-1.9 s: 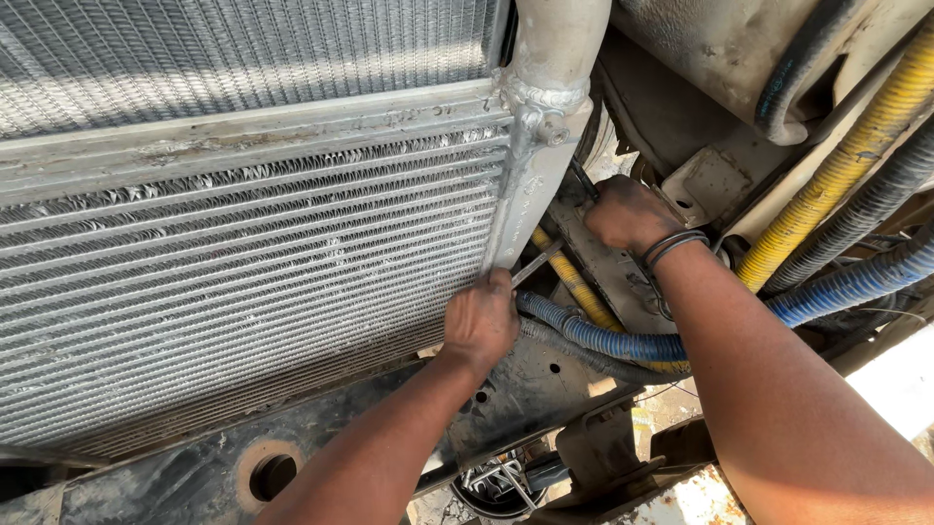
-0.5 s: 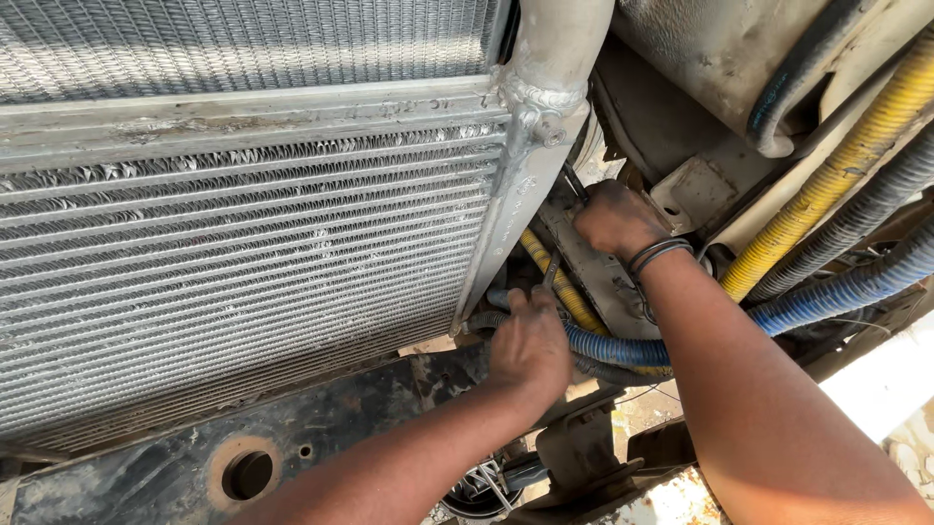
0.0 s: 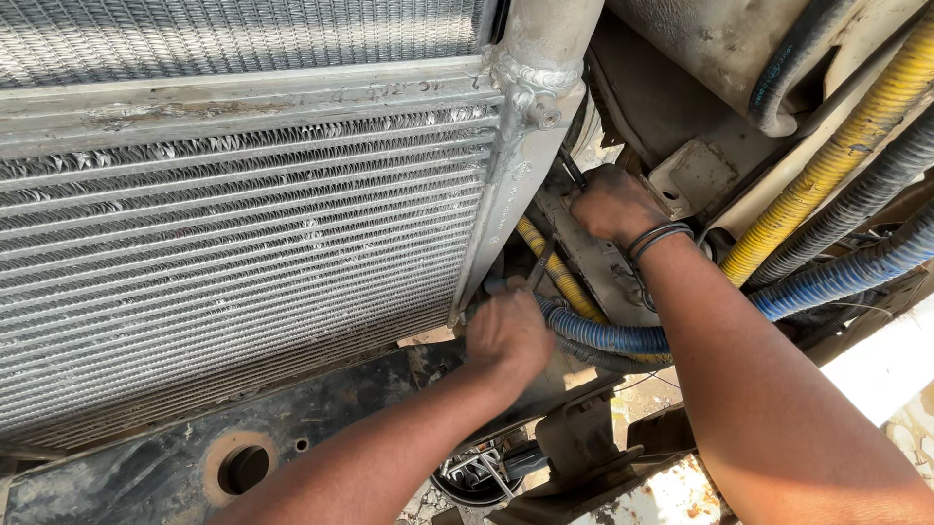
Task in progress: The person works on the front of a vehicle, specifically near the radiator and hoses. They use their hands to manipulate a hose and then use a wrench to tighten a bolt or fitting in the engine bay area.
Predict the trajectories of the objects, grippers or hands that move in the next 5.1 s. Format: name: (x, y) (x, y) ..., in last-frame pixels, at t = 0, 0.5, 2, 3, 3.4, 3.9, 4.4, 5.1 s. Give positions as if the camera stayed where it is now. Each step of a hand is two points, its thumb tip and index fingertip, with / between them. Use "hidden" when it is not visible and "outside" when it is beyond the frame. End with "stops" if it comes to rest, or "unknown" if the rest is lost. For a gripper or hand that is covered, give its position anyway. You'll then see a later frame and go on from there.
long silver ring wrench: (528, 287) (488, 261) (532, 289) (498, 271) (493, 269) (494, 269) (527, 287) (533, 286)
left hand: (526, 329)/(518, 305) (464, 273)/(467, 260) (551, 336)/(520, 291) (470, 290)/(475, 261) (465, 283)/(474, 270) (475, 284)/(482, 272) (539, 333)/(516, 301) (539, 335)/(525, 299)

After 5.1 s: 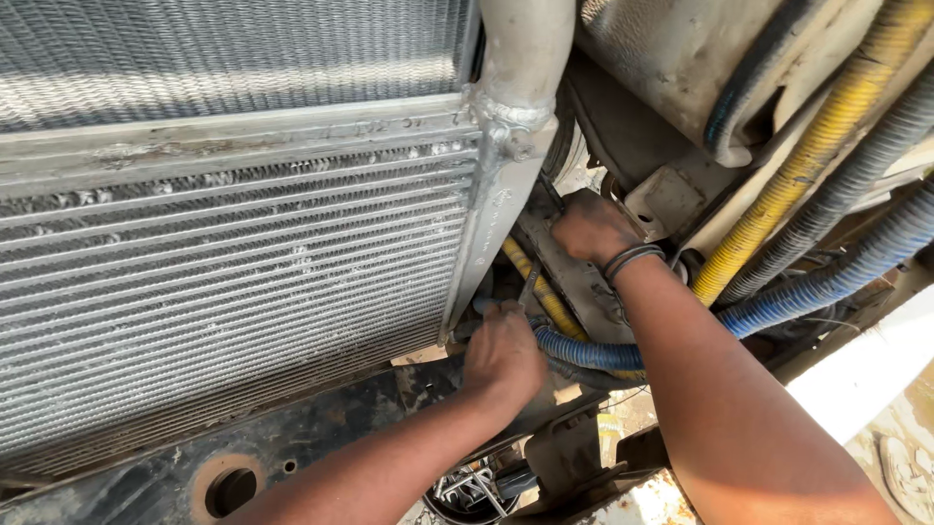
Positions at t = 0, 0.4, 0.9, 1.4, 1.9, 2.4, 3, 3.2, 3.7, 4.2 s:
long silver ring wrench: (520, 305) (508, 309) (466, 283) (470, 293) (479, 295) (498, 306) (510, 317) (504, 316) (471, 302) (461, 287)
dark steel wrench: (579, 238) (569, 239) (568, 239) (567, 237) (567, 236) (564, 236) (563, 237) stops
left hand: (526, 353)/(512, 318) (514, 345)/(500, 317) (448, 297)/(451, 292) (459, 301)/(461, 302) (479, 312)/(457, 296) (507, 356)/(485, 319) (531, 374)/(502, 330) (507, 355)/(490, 321) (465, 320)/(456, 302) (450, 300)/(443, 297)
right hand: (569, 229)/(575, 228) (563, 227)/(567, 226) (560, 228)/(569, 228) (561, 228)/(568, 228) (558, 227)/(566, 229) (556, 227)/(565, 228) (556, 229)/(562, 230) stops

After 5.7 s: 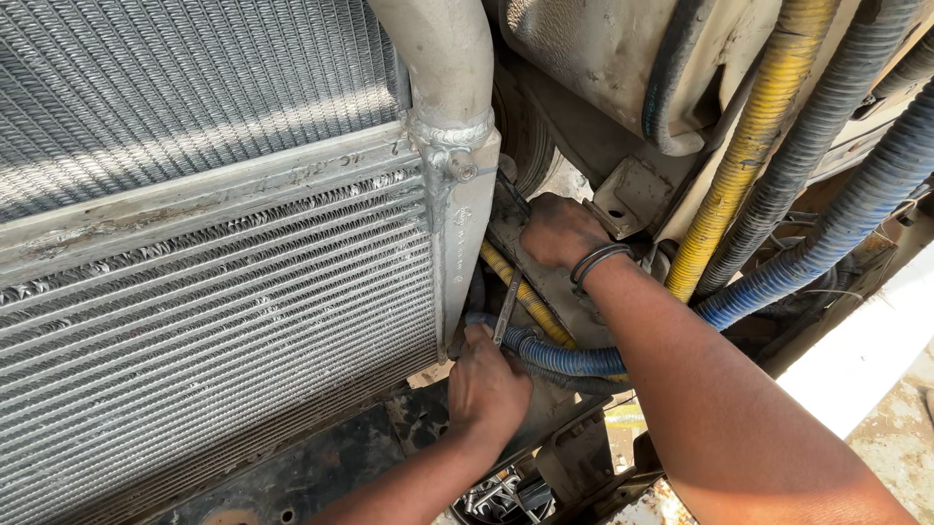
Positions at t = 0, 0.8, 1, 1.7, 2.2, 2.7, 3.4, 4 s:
long silver ring wrench: (501, 328) (480, 326) (471, 324) (482, 328) (446, 312) stops
dark steel wrench: (547, 238) (510, 219) (494, 212) (528, 234) (535, 239) (538, 239) (534, 240) (524, 236)
left hand: (506, 363)/(488, 343) (516, 378)/(458, 343) (507, 378)/(449, 342) (483, 369)/(467, 350) (438, 337)/(429, 334) (442, 330)/(432, 335) (449, 329)/(435, 330) (444, 357)/(430, 333)
right hand: (537, 233)/(547, 232) (508, 218)/(513, 218) (490, 215)/(497, 214) (517, 231)/(524, 231) (527, 236)/(534, 237) (529, 236)/(536, 233) (529, 239)/(535, 237) (517, 232)/(524, 235)

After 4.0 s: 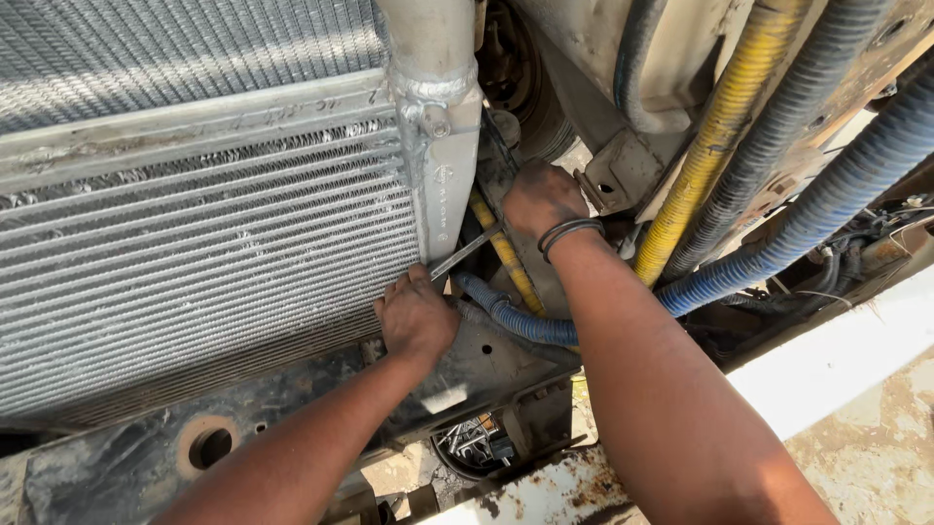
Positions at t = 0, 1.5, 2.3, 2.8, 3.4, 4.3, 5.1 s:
long silver ring wrench: (438, 270) (445, 276) (441, 277) (409, 261) (357, 390) (581, 223) (537, 224)
dark steel wrench: (530, 200) (532, 206) (544, 201) (541, 199) (532, 205) (516, 186) (510, 190)
left hand: (434, 310)/(424, 285) (431, 307)/(423, 285) (429, 310)/(420, 282) (394, 279)/(383, 273) (331, 419)/(309, 417) (510, 194)/(529, 226) (520, 186)/(531, 224)
right hand: (523, 196)/(530, 199) (524, 213)/(532, 214) (535, 194)/(554, 234) (536, 177)/(555, 224) (511, 235)/(522, 214) (561, 239)/(556, 269) (532, 202)/(534, 225)

